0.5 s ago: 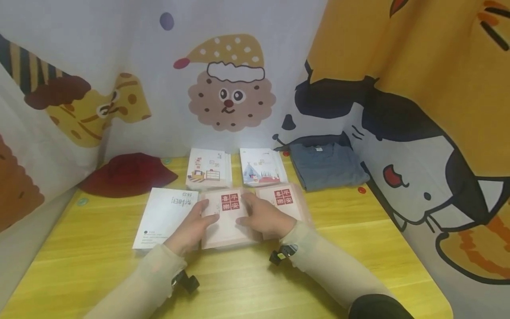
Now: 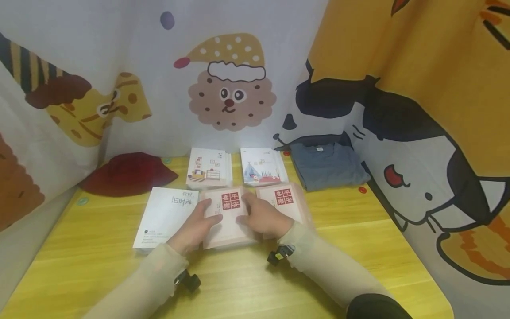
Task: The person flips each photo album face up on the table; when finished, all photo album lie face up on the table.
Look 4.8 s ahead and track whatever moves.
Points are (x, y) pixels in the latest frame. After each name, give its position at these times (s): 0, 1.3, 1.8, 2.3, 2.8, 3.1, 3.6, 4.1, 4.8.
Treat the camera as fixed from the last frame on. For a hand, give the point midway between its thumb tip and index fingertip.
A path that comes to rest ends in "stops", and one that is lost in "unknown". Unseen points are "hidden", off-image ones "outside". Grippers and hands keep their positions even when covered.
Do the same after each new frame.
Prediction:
pink photo album with red characters: (228, 217) (226, 217) (229, 219) (221, 214) (222, 211) (230, 213) (238, 221) (240, 221) (232, 217)
right hand: (240, 205) (243, 204) (240, 205) (234, 205) (224, 205) (230, 192) (241, 210) (250, 211) (244, 212)

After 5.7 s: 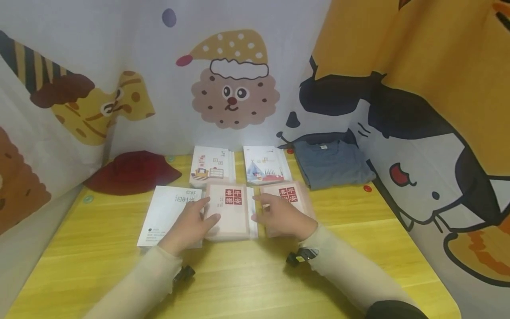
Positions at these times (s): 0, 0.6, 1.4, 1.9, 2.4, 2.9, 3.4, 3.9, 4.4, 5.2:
pink photo album with red characters: (288, 207) (288, 207) (286, 209) (285, 213) (286, 214) (286, 220) (285, 216) (283, 209) (282, 204) (295, 205)
left hand: (214, 206) (244, 205) (271, 217) (275, 216) (274, 216) (277, 220) (277, 217) (273, 204) (272, 193) (287, 210)
right hand: (254, 207) (292, 192) (301, 197) (300, 197) (303, 199) (303, 198) (297, 202) (291, 206) (280, 201) (294, 196)

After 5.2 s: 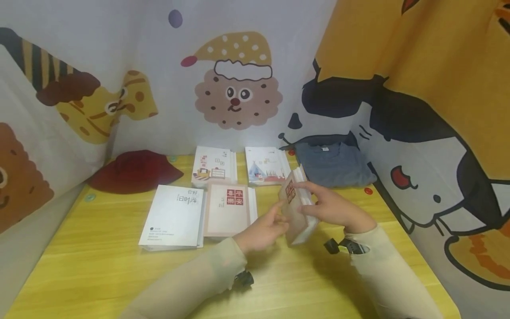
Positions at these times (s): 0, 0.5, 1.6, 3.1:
pink photo album with red characters: (297, 206) (298, 212) (295, 214) (284, 210)
left hand: (289, 211) (283, 214) (278, 218) (266, 210)
right hand: (296, 197) (305, 204) (306, 209) (297, 207)

